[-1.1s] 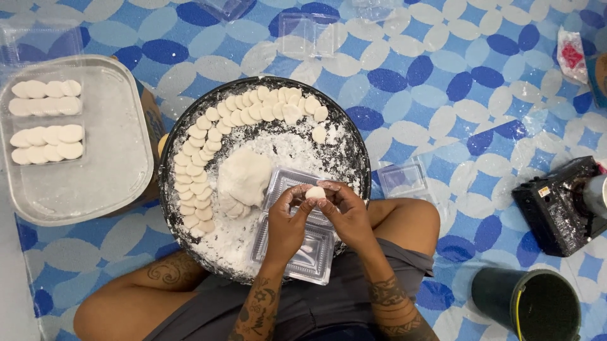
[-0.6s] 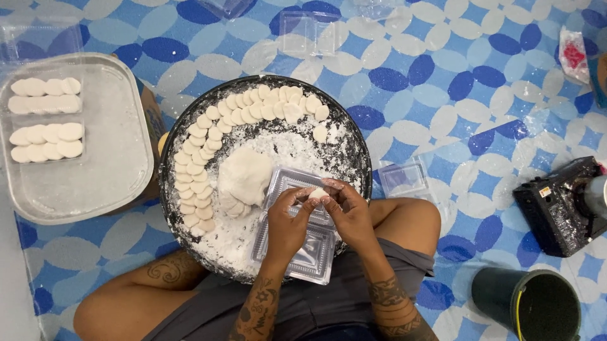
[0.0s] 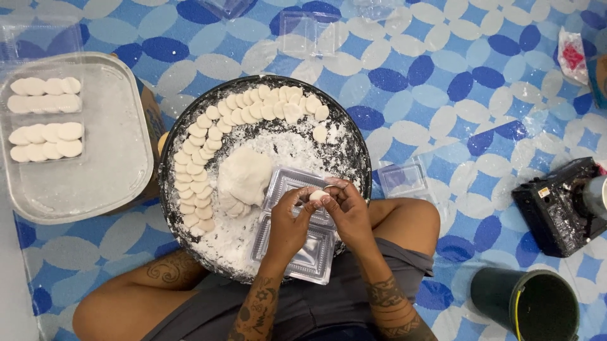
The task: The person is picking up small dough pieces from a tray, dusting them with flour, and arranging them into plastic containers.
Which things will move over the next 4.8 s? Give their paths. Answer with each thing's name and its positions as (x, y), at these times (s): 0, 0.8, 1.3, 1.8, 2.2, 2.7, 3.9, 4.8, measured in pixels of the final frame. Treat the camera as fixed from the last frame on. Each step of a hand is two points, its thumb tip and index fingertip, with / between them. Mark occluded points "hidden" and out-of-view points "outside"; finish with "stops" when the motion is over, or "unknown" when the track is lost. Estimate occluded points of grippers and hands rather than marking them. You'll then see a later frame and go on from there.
small white dough piece: (319, 195) (317, 194) (315, 192) (315, 191) (307, 187) (310, 186) (315, 195) (308, 199)
left hand: (320, 199)/(316, 190) (317, 199)/(313, 187) (315, 197)/(311, 188) (315, 195)/(313, 191) (302, 192)/(301, 189) (304, 190)/(308, 185) (309, 196)/(313, 194) (298, 193)/(306, 198)
right hand: (324, 196)/(327, 179) (321, 193)/(319, 188) (321, 199)/(327, 180) (320, 195)/(320, 182) (318, 192)/(315, 186) (318, 187)/(319, 186) (320, 193)/(323, 180) (309, 208)/(313, 186)

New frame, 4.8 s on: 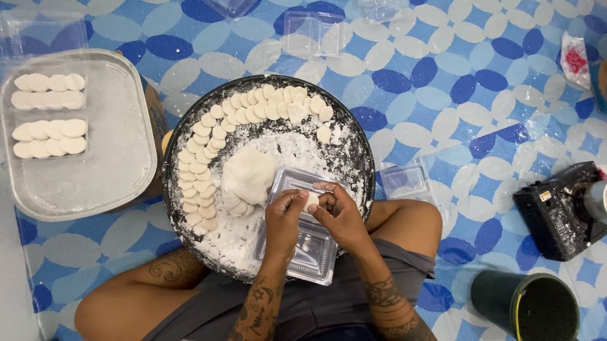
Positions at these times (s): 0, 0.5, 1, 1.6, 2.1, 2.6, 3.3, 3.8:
small white dough piece: (312, 200) (320, 192) (323, 192) (320, 199) (319, 198) stops
left hand: (303, 194)/(311, 199) (321, 198)/(316, 200) (315, 196)/(317, 199) (310, 195)/(312, 199) (313, 195)/(314, 200) (313, 196)/(313, 204) (312, 196)/(302, 186) (314, 197)/(307, 192)
right hand: (313, 209)/(317, 187) (321, 194)/(318, 195) (321, 193)/(319, 198) (316, 204)/(325, 180) (313, 205)/(318, 190) (316, 203)/(321, 181) (320, 201)/(325, 182) (320, 199)/(323, 185)

